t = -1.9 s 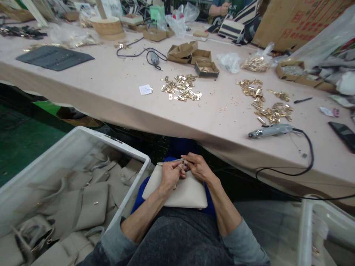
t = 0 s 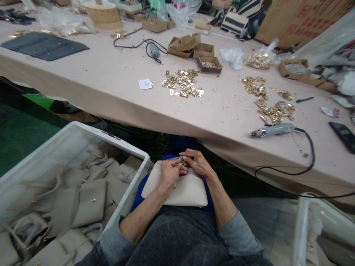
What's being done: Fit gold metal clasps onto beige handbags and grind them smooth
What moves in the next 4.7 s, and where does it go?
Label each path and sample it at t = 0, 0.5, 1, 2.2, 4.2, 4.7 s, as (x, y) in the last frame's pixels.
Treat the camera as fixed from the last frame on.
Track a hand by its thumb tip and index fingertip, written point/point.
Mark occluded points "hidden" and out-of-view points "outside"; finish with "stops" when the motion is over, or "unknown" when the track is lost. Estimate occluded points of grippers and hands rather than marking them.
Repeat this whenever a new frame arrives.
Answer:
beige handbag: (181, 190) (181, 190) (180, 191) (190, 184) hidden hidden
gray electric rotary tool: (275, 130) (275, 130) (275, 130) (284, 128) (271, 111) (272, 110)
right hand: (183, 158)/(178, 156) (183, 158)/(178, 157) (183, 158)/(178, 157) (277, 122)/(281, 129) (277, 100)/(276, 105) (278, 99)/(276, 104)

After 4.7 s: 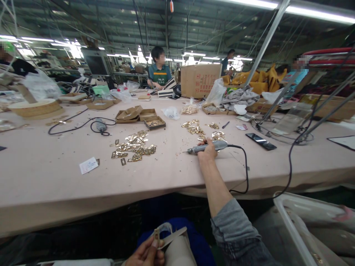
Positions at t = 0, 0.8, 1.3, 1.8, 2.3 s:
gray electric rotary tool: (209, 147) (218, 159) (188, 216) (183, 218) (175, 224)
gold metal clasp: hidden (161, 236) (161, 243) stops
right hand: (208, 137)/(209, 141) (215, 149)/(216, 153) (174, 210)/(179, 211) (166, 213)/(171, 215) (152, 232)/(160, 233)

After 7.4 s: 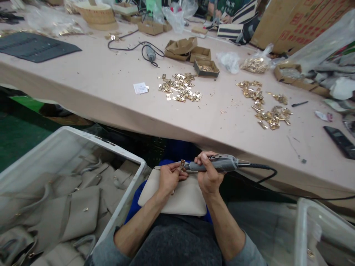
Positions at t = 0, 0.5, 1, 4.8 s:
gray electric rotary tool: (214, 164) (202, 166) (185, 165) hidden
right hand: (203, 155)/(204, 158) (187, 161)/(191, 162) (166, 174)/(172, 171) unknown

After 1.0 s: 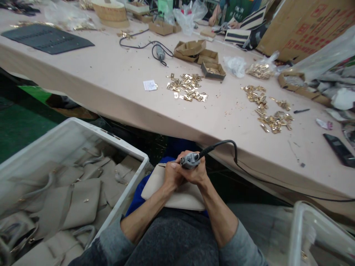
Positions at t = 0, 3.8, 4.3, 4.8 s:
beige handbag: (79, 204) hidden (73, 192) (65, 169)

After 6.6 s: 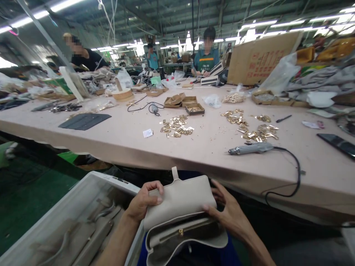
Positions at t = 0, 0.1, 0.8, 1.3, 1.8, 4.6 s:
beige handbag: (183, 218) (186, 220) (188, 218) (187, 217) (188, 216) (183, 194)
left hand: (163, 201)/(161, 194) (168, 199)/(170, 188) (184, 177)/(183, 166) (182, 175)/(184, 176) (169, 168)/(170, 168) unknown
right hand: (206, 205)/(211, 183) (206, 205)/(204, 190) (202, 199)/(200, 193) (201, 197)/(199, 192) (202, 196)/(200, 192) (197, 208)/(196, 203)

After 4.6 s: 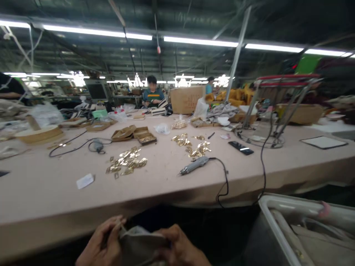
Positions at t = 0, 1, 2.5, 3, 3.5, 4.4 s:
beige handbag: (141, 245) outside (144, 233) (148, 243) (152, 250) outside
gold metal clasp: hidden hidden hidden hidden (171, 156) (148, 249)
right hand: (160, 255)/(159, 249) (165, 238)/(169, 238) (162, 223)/(155, 220) (188, 151)/(189, 148) (172, 156)/(171, 157) (148, 247)/(148, 248)

